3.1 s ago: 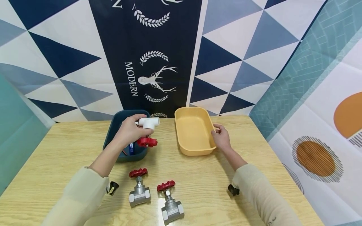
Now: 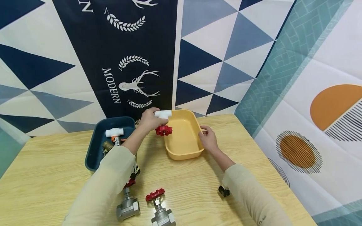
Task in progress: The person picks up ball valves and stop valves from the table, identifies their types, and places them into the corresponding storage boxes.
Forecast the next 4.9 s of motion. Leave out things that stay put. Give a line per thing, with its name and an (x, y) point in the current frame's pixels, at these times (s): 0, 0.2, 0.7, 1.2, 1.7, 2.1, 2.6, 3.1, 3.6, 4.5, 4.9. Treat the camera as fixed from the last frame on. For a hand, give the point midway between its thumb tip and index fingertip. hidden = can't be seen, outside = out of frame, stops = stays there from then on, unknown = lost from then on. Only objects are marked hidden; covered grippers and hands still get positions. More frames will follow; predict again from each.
white plastic stop valve with red handwheel: (163, 122) (164, 122) (167, 120) (169, 120) (170, 120) (171, 122) (173, 122) (174, 122) (175, 123) stops
left hand: (169, 116) (170, 115) (172, 114) (173, 114) (175, 115) (176, 116) (177, 117) (178, 116) (179, 118) (181, 119) (182, 119)

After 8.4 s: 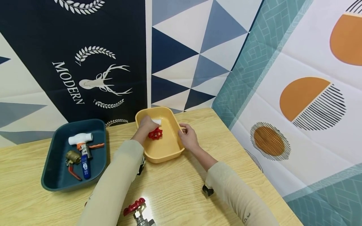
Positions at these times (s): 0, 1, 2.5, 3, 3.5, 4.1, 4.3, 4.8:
left hand: (161, 124) (161, 122) (142, 123) (134, 129) (124, 137) (116, 147) (111, 152) (103, 168)

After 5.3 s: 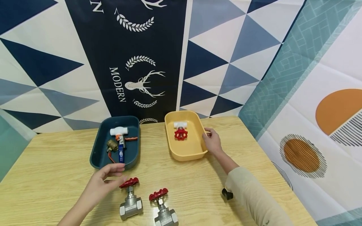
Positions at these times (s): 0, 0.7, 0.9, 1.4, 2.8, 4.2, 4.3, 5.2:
steel stop valve with red handwheel: (131, 200) (131, 200) (131, 200) (131, 200) (131, 198) (132, 196) (131, 194) (137, 169)
left hand: (132, 171) (132, 189) (133, 193) (136, 197) (139, 202) (140, 197) (139, 195) (145, 169)

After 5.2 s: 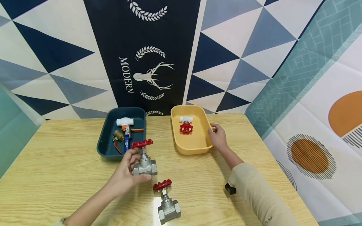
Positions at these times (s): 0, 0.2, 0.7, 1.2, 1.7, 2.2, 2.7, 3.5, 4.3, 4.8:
steel stop valve with red handwheel: (144, 160) (148, 158) (158, 153) (169, 147) (174, 143) (181, 140) (187, 136) (189, 134) (193, 135) (195, 135)
left hand: (151, 161) (154, 158) (165, 154) (176, 149) (181, 145) (188, 142) (193, 139) (195, 137) (200, 137) (201, 137)

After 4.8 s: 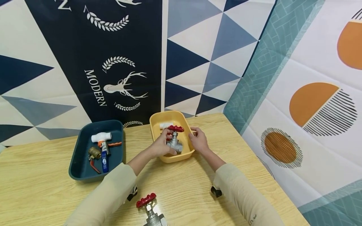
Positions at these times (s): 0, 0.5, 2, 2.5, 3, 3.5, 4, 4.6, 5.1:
left hand: (181, 142) (183, 143) (183, 148) (183, 148) (182, 147) (175, 144) (161, 155) (149, 177) (151, 191)

